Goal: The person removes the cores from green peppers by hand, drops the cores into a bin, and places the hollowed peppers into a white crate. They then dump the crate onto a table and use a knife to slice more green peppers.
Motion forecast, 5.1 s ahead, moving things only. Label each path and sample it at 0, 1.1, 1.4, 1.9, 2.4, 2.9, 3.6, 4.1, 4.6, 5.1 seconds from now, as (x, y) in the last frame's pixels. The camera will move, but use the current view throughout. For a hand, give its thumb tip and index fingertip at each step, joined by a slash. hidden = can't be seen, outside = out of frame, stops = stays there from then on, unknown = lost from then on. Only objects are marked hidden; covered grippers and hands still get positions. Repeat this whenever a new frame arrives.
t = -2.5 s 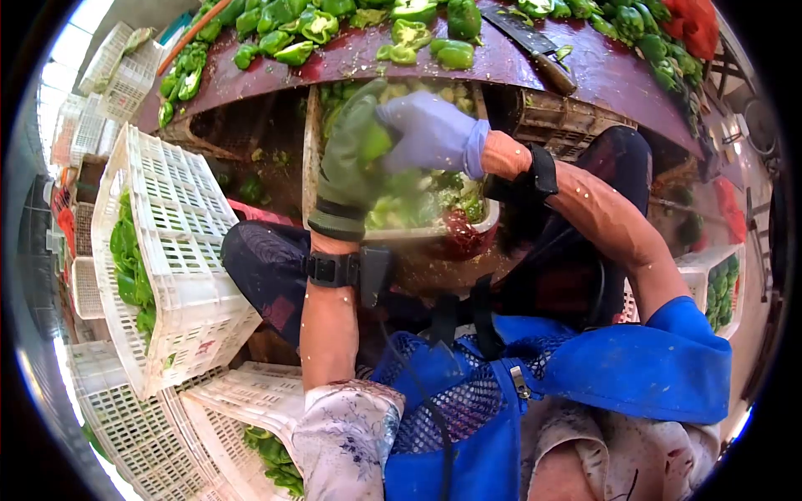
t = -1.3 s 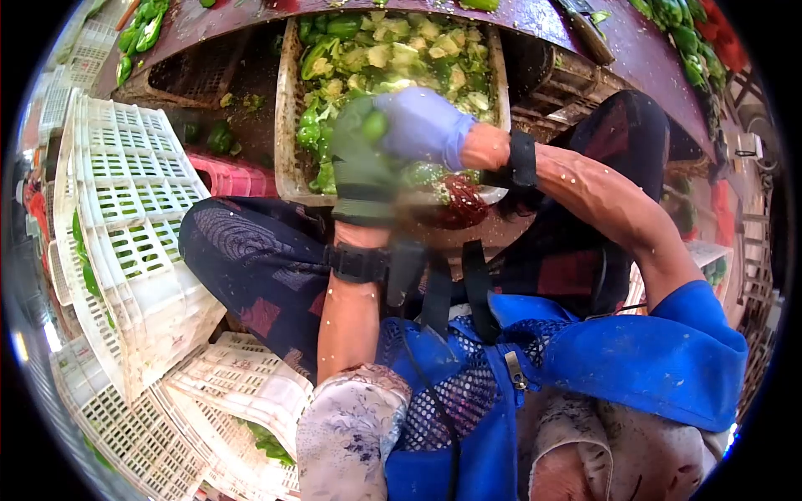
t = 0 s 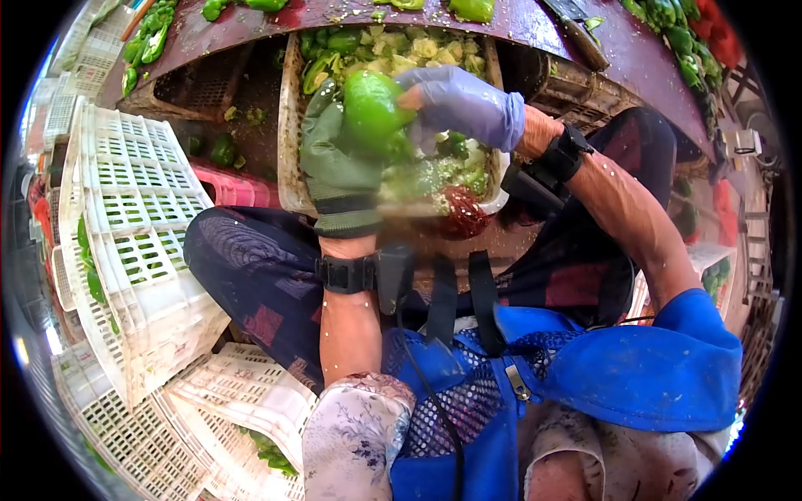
hollowed green pepper: (375, 110) (359, 58) (196, 1) hidden hidden hidden hidden hidden hidden hidden
left hand: (336, 105)/(339, 80) (277, 121)/(316, 77) (265, 127)/(307, 96) (293, 130)/(325, 114) (289, 114)/(323, 95) (246, 136)/(276, 112) (299, 102)/(319, 98) (282, 120)/(299, 112) (327, 110)/(347, 105) (310, 119)/(332, 110)
right hand: (399, 99)/(389, 100) (352, 87)/(348, 16) outside (52, 233)/(53, 213) (112, 242)/(106, 230) (93, 318)/(101, 299) (118, 280)/(119, 278) (121, 321)/(117, 311) (46, 290)/(47, 268) (94, 272)/(91, 268)

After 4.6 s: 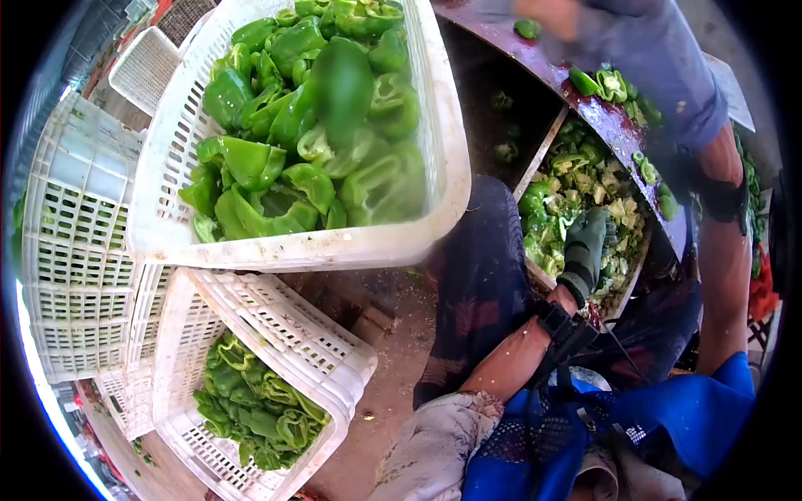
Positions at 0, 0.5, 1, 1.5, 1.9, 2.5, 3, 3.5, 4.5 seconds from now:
small green pepper half: hidden hidden hidden (668, 202) (668, 202) (668, 202) (668, 202) (676, 192) (611, 234)
left hand: (599, 205)/(601, 211) (594, 203)/(601, 208) (602, 197)/(610, 207) (670, 222)/(668, 203) (657, 266)/(672, 239) (665, 266)/(665, 245) (666, 244)/(664, 244) (633, 234)/(629, 238) (588, 242)/(583, 251)
right hand: (515, 26)/(499, 14) (303, 75)/(297, 68) outside (720, 207)/(678, 169) (682, 287)/(663, 255) (704, 250)/(657, 230) (688, 221)/(679, 217) (670, 196)/(675, 185) (624, 255)/(627, 237)

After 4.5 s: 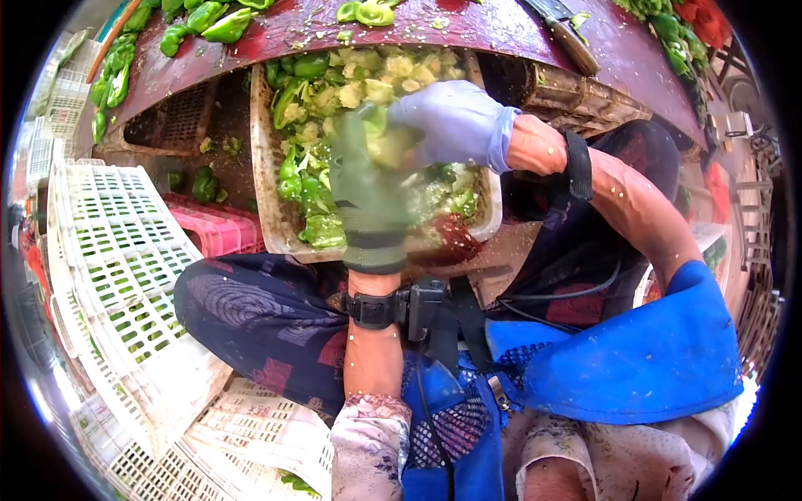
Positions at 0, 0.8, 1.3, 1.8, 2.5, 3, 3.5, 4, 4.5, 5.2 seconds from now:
small green pepper half: (386, 138) (375, 163) (378, 176) (379, 159) (372, 163) (381, 167) (401, 159) (426, 179) (447, 197) (447, 197)
left hand: (362, 179)/(384, 177) (351, 191)/(380, 187) (324, 133)/(374, 123) (420, 146)/(405, 126) (397, 144)/(389, 141) (440, 153)/(438, 134) (443, 138)/(430, 110) (441, 140)/(429, 130) (381, 147)/(379, 148) (493, 225)/(499, 204)
right hand: (411, 158)/(400, 128) (400, 177)/(408, 167) (402, 113)/(397, 113) (404, 100)/(400, 91) (400, 138)/(397, 94) (487, 118)/(386, 45) (438, 82)/(378, 120) (414, 108)/(418, 57) (408, 155)/(412, 93) (493, 256)/(406, 98)

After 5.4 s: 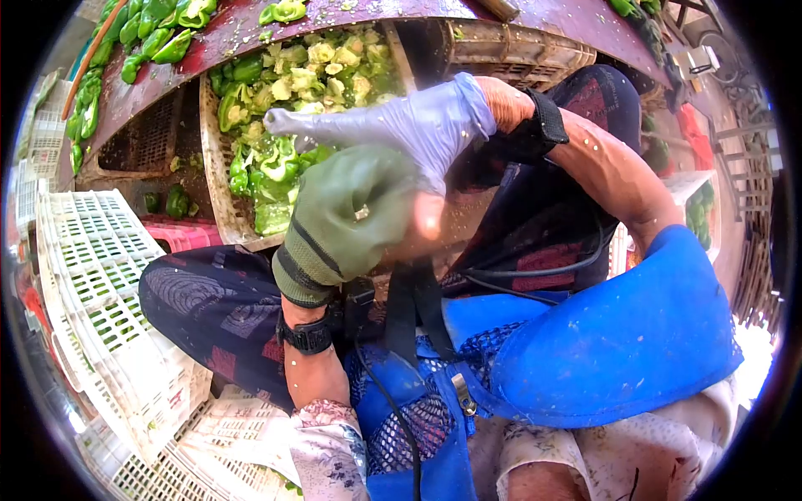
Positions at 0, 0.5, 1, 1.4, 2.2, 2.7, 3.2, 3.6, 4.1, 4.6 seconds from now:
large green pepper half: hidden hidden hidden hidden (294, 155) (288, 152) (301, 138) (303, 154) (292, 138) (292, 142)
left hand: (395, 186)/(399, 179) (353, 164)/(358, 169) (306, 145)/(328, 134) (290, 141)/(307, 134) (229, 166)/(244, 161) (239, 151)/(275, 126) (270, 143)/(299, 118) (273, 147)/(283, 127) (248, 145)/(278, 126) (253, 148)/(268, 130)
right hand: (414, 229)/(282, 114) (385, 202)/(328, 191) (374, 143)/(311, 144) (331, 137)/(305, 130) (324, 143)/(300, 147) (329, 144)/(279, 157) (296, 133)/(289, 95) (281, 35)/(280, 29) (310, 177)/(303, 148) (303, 102)/(298, 107)

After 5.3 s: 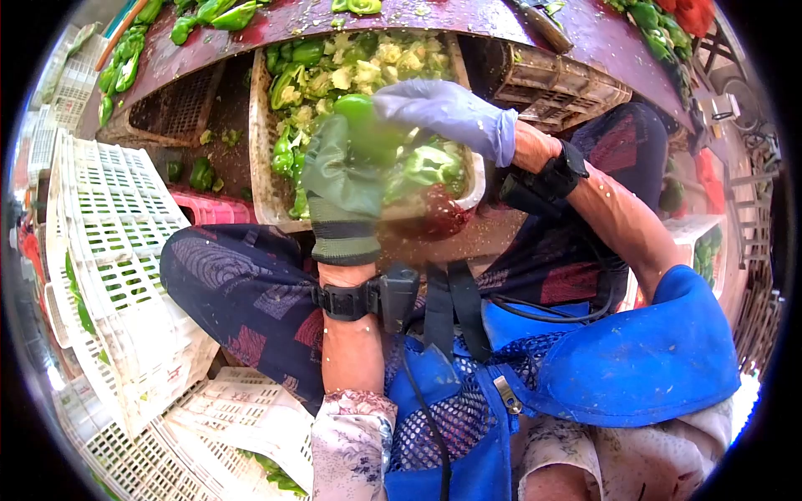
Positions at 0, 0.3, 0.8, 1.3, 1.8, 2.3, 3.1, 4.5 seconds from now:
small green pepper half: (430, 165) (430, 165) (430, 165) (430, 165) (430, 165) (397, 137) outside hidden
large green pepper half: (365, 125) (378, 99) (353, 102) (399, 74) (343, 75) (291, 95) stops
left hand: (336, 120)/(349, 107) (330, 117)/(352, 102) (277, 131)/(327, 91) (271, 130)/(318, 94) (285, 145)/(315, 137) (324, 130)/(355, 127) (262, 148)/(305, 114) (334, 121)/(365, 120)
right hand: (383, 126)/(371, 95) (368, 142)/(371, 63) (351, 130)/(333, 75) (418, 22)/(353, 61) (399, 108)/(405, 96) (410, 134)/(406, 124) outside outside

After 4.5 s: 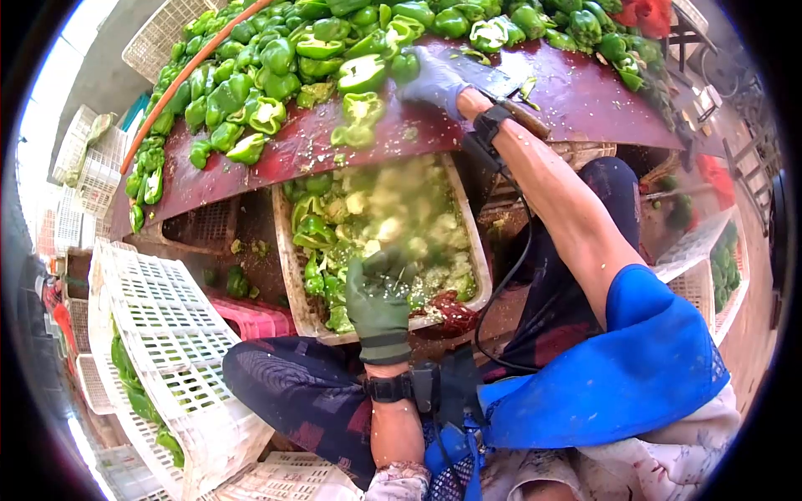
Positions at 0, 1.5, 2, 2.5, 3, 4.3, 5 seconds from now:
dark green pepper: (403, 66) (432, 103) (420, 103) (412, 140) (384, 242) (349, 289) (357, 287)
wooden-handled cleaver: (499, 88) (454, 106) (518, 67) (518, 111) stops
left hand: (353, 260)/(378, 258) (425, 114)/(406, 99) (439, 104)/(409, 85) (403, 141)/(394, 115) (359, 208)/(390, 189) (327, 264)/(348, 248) (340, 264)/(358, 244)
right hand: (399, 92)/(405, 52) (487, 133)/(471, 116) (528, 90)/(527, 63) (462, 128)/(442, 104) (408, 250)/(370, 216) (366, 289)/(358, 270) (380, 286)/(364, 272)

